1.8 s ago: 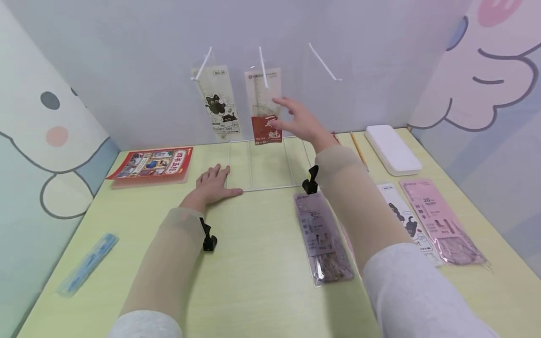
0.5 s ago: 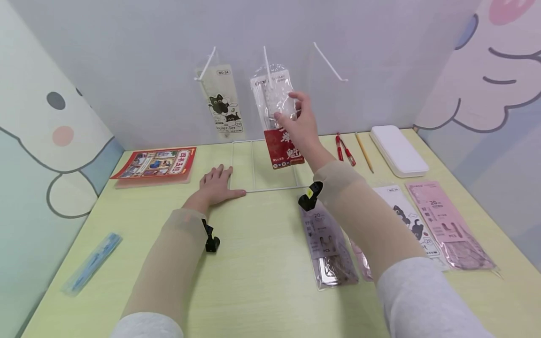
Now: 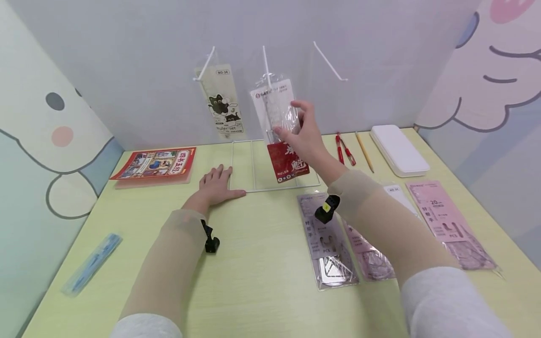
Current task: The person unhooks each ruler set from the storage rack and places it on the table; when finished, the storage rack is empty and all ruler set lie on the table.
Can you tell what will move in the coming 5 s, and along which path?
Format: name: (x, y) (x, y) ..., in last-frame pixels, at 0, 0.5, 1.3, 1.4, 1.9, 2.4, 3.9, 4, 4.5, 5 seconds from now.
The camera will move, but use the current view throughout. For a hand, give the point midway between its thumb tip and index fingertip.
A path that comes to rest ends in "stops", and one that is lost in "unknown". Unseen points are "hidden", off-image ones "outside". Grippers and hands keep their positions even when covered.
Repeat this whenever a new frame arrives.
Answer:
red and white ruler set: (280, 131) (284, 139) (285, 153) (284, 156) (286, 171) (287, 191) (285, 246) stops
right hand: (284, 112) (289, 123) (287, 136) (284, 139) (288, 151) (289, 167) (277, 221) (277, 221) (276, 207) (259, 160)

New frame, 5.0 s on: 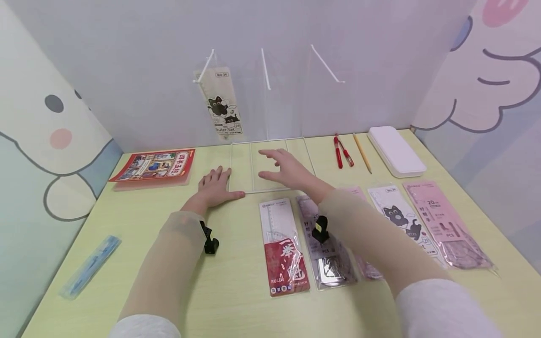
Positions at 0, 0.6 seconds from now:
right hand: (258, 162) (239, 127)

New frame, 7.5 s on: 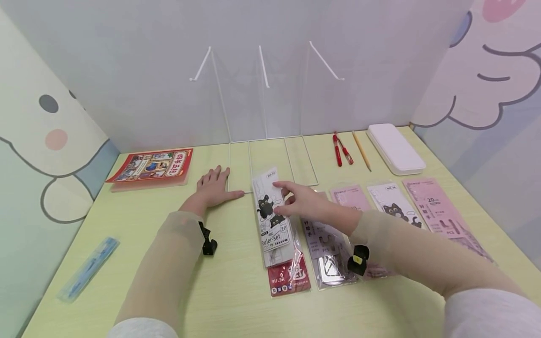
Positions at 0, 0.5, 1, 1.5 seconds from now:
black cat ruler set: (273, 218) (268, 239) (251, 256) (239, 257)
right hand: (272, 197) (266, 218) (255, 238) (244, 242)

